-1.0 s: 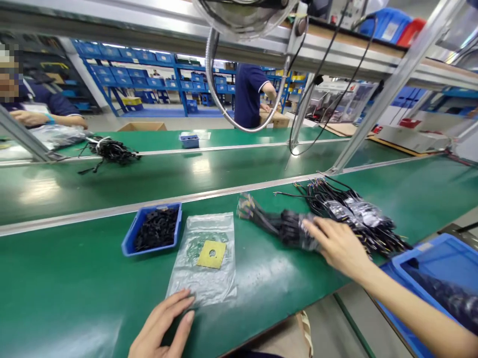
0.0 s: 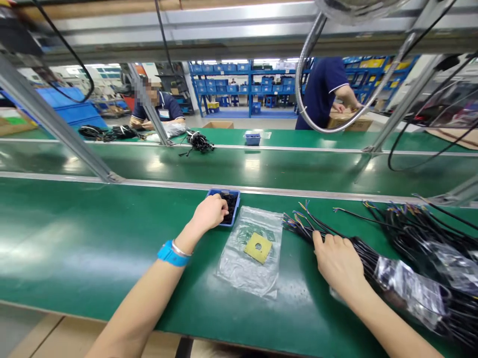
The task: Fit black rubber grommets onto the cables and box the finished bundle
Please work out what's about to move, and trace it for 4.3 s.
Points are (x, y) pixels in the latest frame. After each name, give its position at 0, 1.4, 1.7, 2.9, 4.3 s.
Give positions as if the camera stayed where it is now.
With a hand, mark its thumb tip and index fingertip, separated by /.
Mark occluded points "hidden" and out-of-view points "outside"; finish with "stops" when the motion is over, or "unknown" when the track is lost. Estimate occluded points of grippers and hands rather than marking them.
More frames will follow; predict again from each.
plastic-wrapped black cable bundle: (379, 273) (361, 265) (362, 264) (365, 257) (357, 256)
black rubber grommet: hidden (251, 238) (254, 239) (262, 242) (266, 247)
left hand: (226, 210)/(226, 210) (254, 230)/(253, 235) (271, 260)/(264, 271) (264, 245)/(262, 241) (265, 251)/(269, 239)
right hand: (322, 246)/(318, 238) (278, 266)/(271, 257) (282, 265)/(274, 263) (301, 246)/(298, 237) (283, 251)/(274, 253)

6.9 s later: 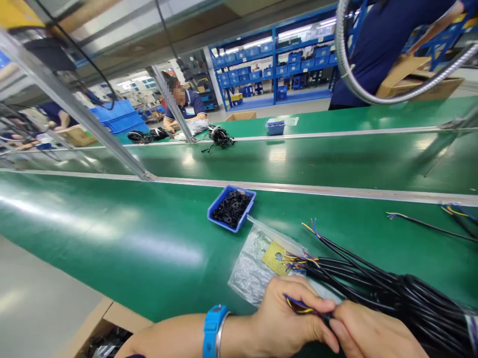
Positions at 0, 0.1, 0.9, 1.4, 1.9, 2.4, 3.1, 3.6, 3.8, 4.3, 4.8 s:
plastic-wrapped black cable bundle: hidden (437, 313) (459, 325) (472, 334) (470, 328) outside (468, 348) outside outside outside outside
black rubber grommet: (327, 318) (326, 315) (324, 299) hidden hidden hidden (332, 346) stops
black rubber grommet: hidden hidden hidden hidden hidden hidden hidden (255, 223) (280, 258) (290, 263) (296, 270)
left hand: (346, 343)/(337, 307) (346, 340)/(336, 305) (342, 325)/(332, 292) outside outside outside (238, 208)/(242, 206) (255, 218)/(255, 218) (279, 256)/(283, 252) (284, 267)/(296, 251) (298, 280)/(301, 261)

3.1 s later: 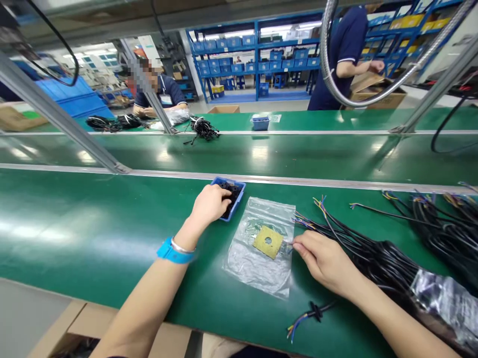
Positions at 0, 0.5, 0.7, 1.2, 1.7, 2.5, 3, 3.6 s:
plastic-wrapped black cable bundle: (407, 281) (413, 275) (420, 274) (419, 270) (421, 274) (421, 274) (423, 272) (419, 273)
black rubber grommet: hidden (250, 210) (273, 240) (281, 245) (288, 247) (292, 250) stops
left hand: (230, 199)/(234, 197) (250, 205)/(249, 206) (272, 238)/(274, 235) (275, 248)/(286, 234) (290, 254)/(291, 240) (296, 262)/(294, 242) (296, 263)/(296, 244) (295, 259)/(290, 238)
right hand: (298, 246)/(294, 249) (305, 250)/(299, 244) (311, 247)/(306, 241) (309, 247)/(304, 236) (301, 253)/(294, 252) (303, 254)/(295, 253) (307, 256)/(299, 255) (308, 262)/(301, 245)

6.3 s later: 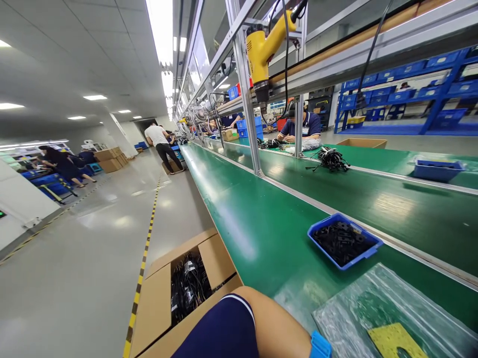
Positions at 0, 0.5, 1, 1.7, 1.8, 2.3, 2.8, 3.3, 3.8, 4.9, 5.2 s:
black rubber grommet: hidden hidden hidden hidden hidden hidden hidden hidden hidden (386, 259) outside

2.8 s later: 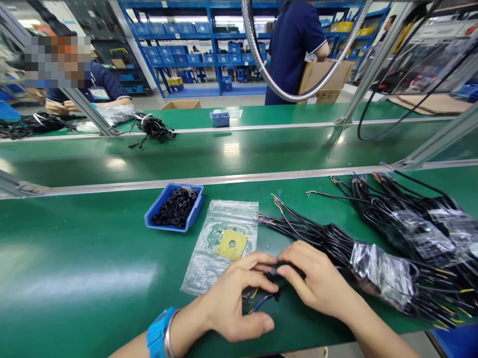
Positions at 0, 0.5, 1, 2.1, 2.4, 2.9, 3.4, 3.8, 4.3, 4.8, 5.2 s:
plastic-wrapped black cable bundle: (353, 259) (352, 260) (343, 258) (300, 238) (347, 259) (355, 260) (352, 260) (348, 255) (349, 257) (351, 258) (353, 258)
black rubber grommet: (273, 271) (271, 275) (269, 279) stops
black rubber grommet: hidden hidden hidden (198, 207) (236, 247) (248, 247) (258, 256) stops
left hand: (277, 328)/(285, 290) (270, 287)/(274, 277) (182, 204)/(188, 199) (191, 211)/(199, 201) (231, 252)/(234, 252) (248, 247)/(242, 250) (258, 264)/(259, 247) (259, 272)/(257, 252) (261, 264)/(256, 252) (261, 267)/(256, 251) (260, 266)/(258, 256)
right hand: (284, 263)/(280, 262) (281, 241)/(280, 245) (266, 260)/(260, 254) (267, 272)/(261, 262) (269, 258)/(261, 252) (272, 259)/(264, 257) (272, 261)/(263, 259) (271, 259)/(264, 255) (271, 265)/(264, 258) (268, 262)/(264, 257) (270, 261)/(264, 263)

